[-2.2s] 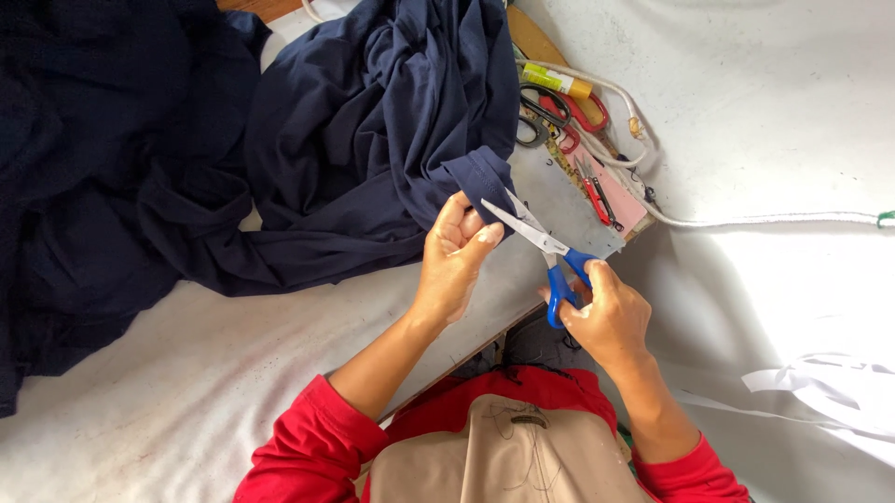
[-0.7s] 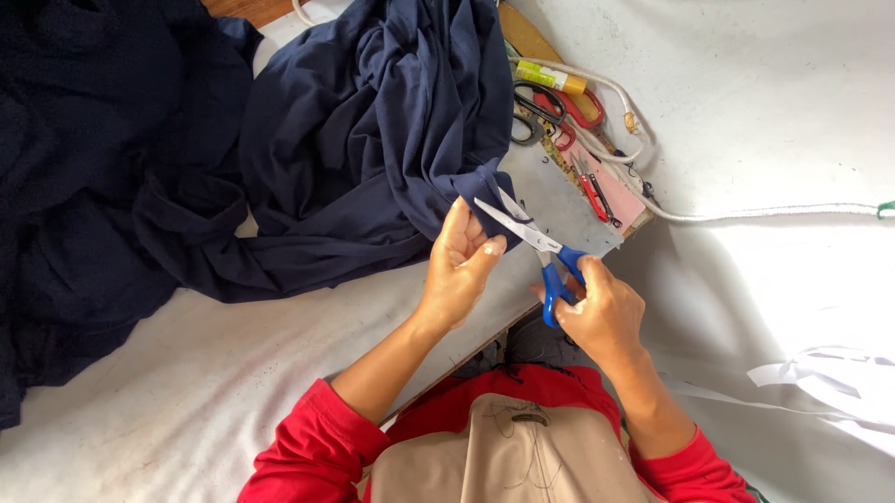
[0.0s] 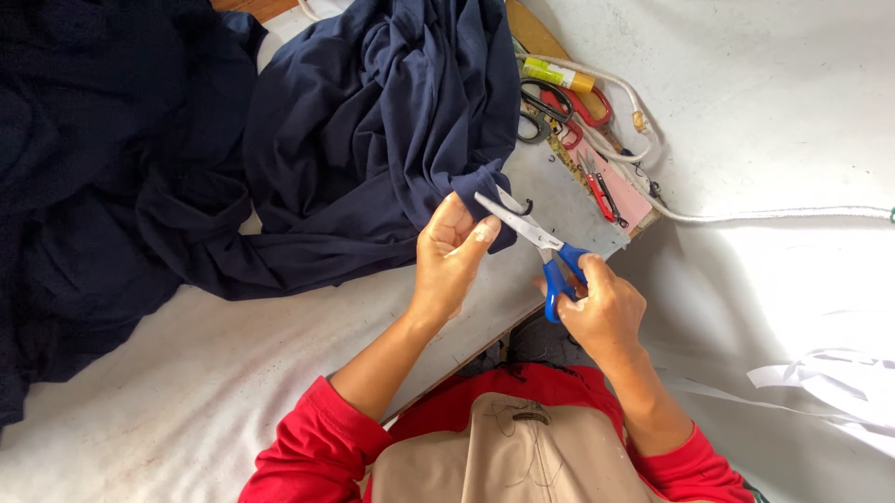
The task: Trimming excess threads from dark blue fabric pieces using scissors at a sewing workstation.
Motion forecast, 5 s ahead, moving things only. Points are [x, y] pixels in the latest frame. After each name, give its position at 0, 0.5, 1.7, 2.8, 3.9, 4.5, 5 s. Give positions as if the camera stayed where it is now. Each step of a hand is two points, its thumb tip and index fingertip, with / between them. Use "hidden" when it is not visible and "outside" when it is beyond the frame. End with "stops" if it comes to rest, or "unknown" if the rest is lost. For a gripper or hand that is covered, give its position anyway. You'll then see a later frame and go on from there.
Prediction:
blue-handled scissors: [544, 240] [541, 235] [504, 199] [521, 222] [521, 240] [524, 226] [525, 226]
left hand: [497, 218]/[485, 178] [506, 226]/[481, 173] [494, 235]/[498, 187] [452, 204]/[465, 219] [421, 190]/[419, 160] [438, 200]/[436, 171] [462, 204]/[443, 157]
right hand: [569, 283]/[575, 276] [549, 277]/[571, 270] [509, 229]/[522, 237] [492, 253]/[502, 263] [516, 288]/[549, 271] [531, 271]/[555, 259] [531, 267]/[554, 257]

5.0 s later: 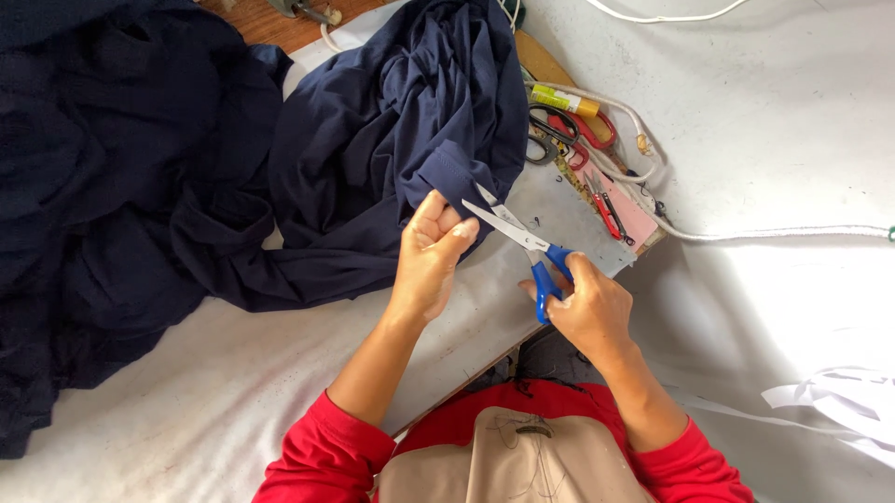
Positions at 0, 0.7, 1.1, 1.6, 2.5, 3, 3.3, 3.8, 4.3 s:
blue-handled scissors: [533, 243] [527, 240] [528, 242] [525, 241] [529, 250] [531, 246] [529, 238] [546, 246] [522, 187]
left hand: [472, 222]/[454, 177] [475, 220]/[455, 170] [480, 225]/[450, 168] [478, 221]/[453, 172] [471, 211]/[458, 173] [486, 223]/[461, 178] [498, 236]/[470, 185] [497, 238]/[469, 185] [496, 252]/[493, 200]
right hand: [538, 284]/[561, 274] [521, 285]/[556, 272] [526, 284]/[558, 275] [522, 281]/[553, 277] [521, 291]/[557, 289] [537, 288]/[555, 285] [522, 280]/[554, 281] [531, 274]/[547, 278] [499, 223]/[529, 204]

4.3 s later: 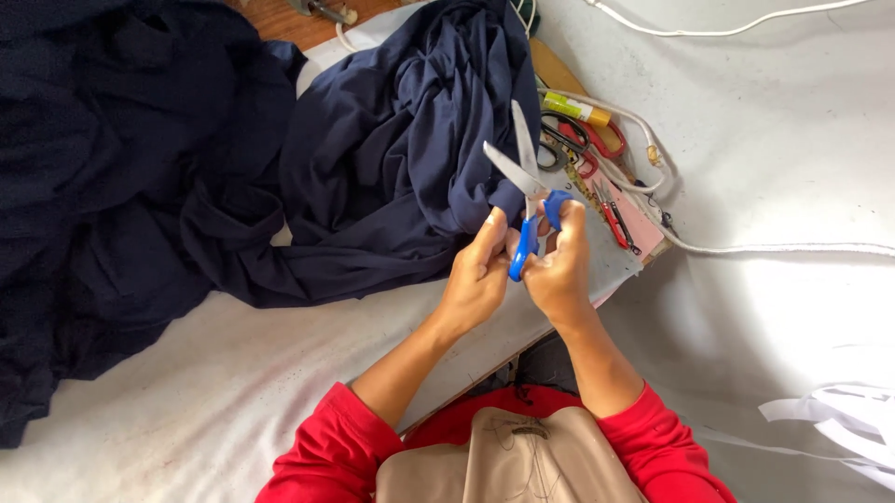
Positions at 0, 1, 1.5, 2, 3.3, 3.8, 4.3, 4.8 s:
blue-handled scissors: [534, 193] [537, 237] [552, 255] [558, 251] [560, 253] [584, 265] [622, 191] [608, 189]
navy blue garment: [408, 154] [409, 153] [411, 155] [411, 154] [410, 157] [409, 158] [405, 163] [408, 172]
left hand: [505, 256]/[504, 204] [469, 208]/[473, 187] [461, 216]/[454, 189] [463, 218]/[454, 193] [478, 224]/[470, 195] [477, 224]/[472, 198] [259, 171]/[243, 150] [364, 254]/[347, 203]
right hand: [510, 227]/[540, 209] [511, 274]/[533, 260] [549, 289]/[579, 289] [580, 283]/[591, 284] [582, 290]/[588, 286] [559, 285]/[578, 297] [609, 252]/[631, 251] [522, 220]/[529, 213]

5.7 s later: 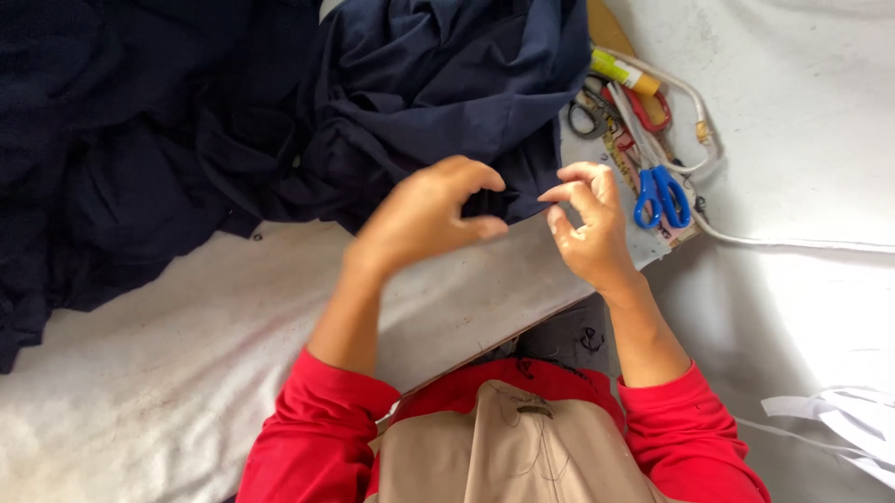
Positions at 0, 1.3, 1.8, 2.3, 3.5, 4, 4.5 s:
navy blue garment: [441, 105] [399, 153] [397, 152] [376, 205] [342, 214] [366, 204] [297, 103]
left hand: [492, 219]/[492, 185] [59, 196]/[71, 145] [365, 227]/[356, 179] unknown
right hand: [550, 204]/[543, 200] [508, 310]/[519, 301] [466, 26]/[458, 26] [658, 80]/[661, 85] [497, 203]/[518, 217] [560, 45]/[561, 35] [488, 144]/[489, 37]

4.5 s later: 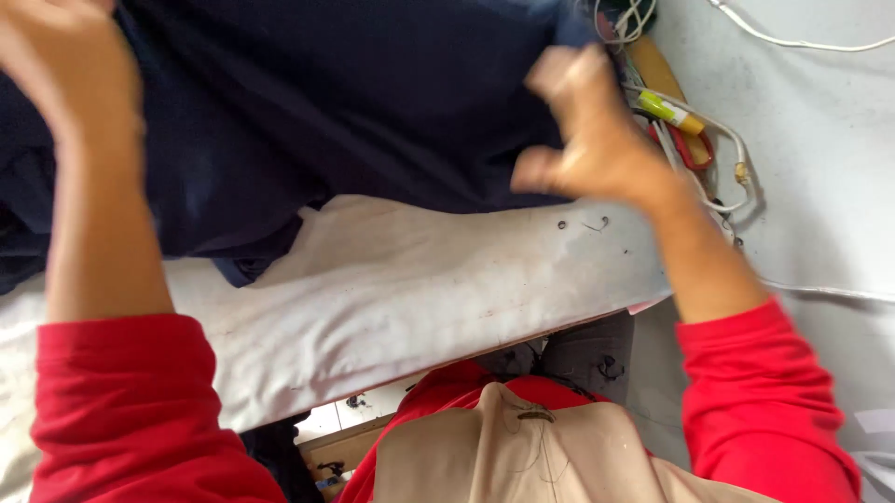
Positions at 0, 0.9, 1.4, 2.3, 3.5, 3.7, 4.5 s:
navy blue garment: [378, 105] [408, 85] [429, 118] [495, 116] [525, 188] [522, 195] [434, 192]
left hand: [109, 24]/[129, 33] [0, 39]/outside [263, 135]/[255, 125] [377, 161]/[375, 153] [395, 241]/[393, 175] [402, 244]/[393, 204] [247, 185]/[247, 167]
right hand: [529, 156]/[541, 67] [622, 26]/outside [539, 164]/[531, 153] [501, 130]/[492, 103] [596, 267]/[615, 269] [581, 221]/[599, 190] [516, 201]/[504, 197]

